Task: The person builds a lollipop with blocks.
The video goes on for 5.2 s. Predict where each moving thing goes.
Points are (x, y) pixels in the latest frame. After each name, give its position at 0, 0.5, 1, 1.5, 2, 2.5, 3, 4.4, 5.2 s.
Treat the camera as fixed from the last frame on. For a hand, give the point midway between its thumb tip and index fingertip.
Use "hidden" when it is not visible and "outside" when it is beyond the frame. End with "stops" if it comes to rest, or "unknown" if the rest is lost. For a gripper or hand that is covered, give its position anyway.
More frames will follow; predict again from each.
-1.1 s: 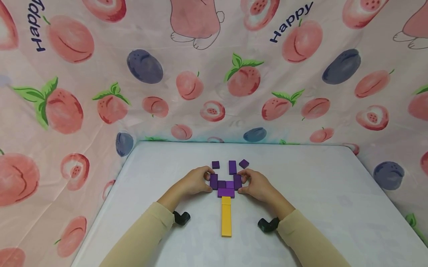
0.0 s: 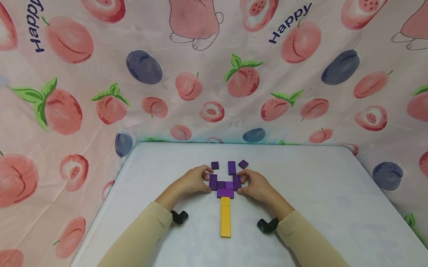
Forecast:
left hand: (214, 182) (214, 178) (214, 170) (214, 166) (215, 165) (216, 165) (217, 165) (221, 166) (225, 171)

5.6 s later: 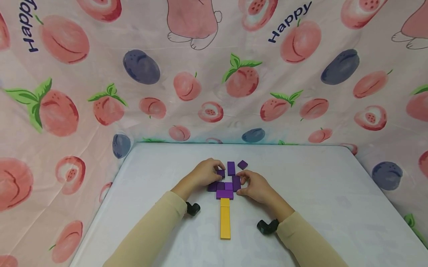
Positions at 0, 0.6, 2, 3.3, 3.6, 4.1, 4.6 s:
left hand: (225, 174) (225, 176) (223, 176) (215, 176) (213, 179) (213, 183) (213, 184)

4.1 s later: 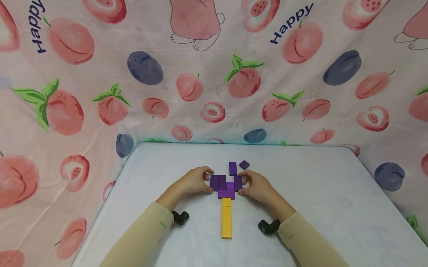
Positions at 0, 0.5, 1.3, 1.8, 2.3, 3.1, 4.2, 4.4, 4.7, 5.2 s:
right hand: (239, 183) (239, 184) (239, 183) (239, 183) (238, 183) (240, 180) (247, 171) (247, 169) (248, 168) (246, 166)

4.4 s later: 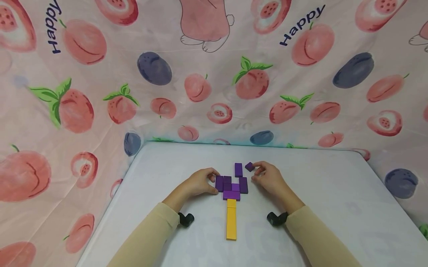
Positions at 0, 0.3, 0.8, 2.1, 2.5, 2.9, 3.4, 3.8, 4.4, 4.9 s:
small dark purple square block: (250, 167) (250, 167) (250, 167) (250, 167) (249, 169) (248, 170) (246, 171) (243, 173) (237, 175) (236, 177)
right hand: (253, 171) (254, 169) (252, 167) (252, 168) (251, 169) (250, 171) (247, 172) (244, 174) (239, 176) (237, 178)

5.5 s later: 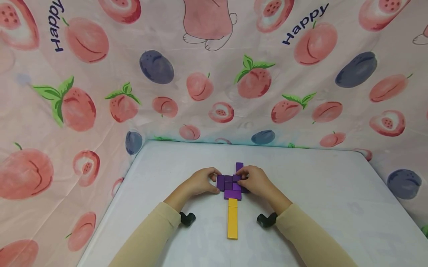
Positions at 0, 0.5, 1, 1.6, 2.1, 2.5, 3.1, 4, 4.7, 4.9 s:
right hand: (238, 178) (238, 178) (238, 178) (238, 179) (238, 178) (239, 175) (241, 169) stops

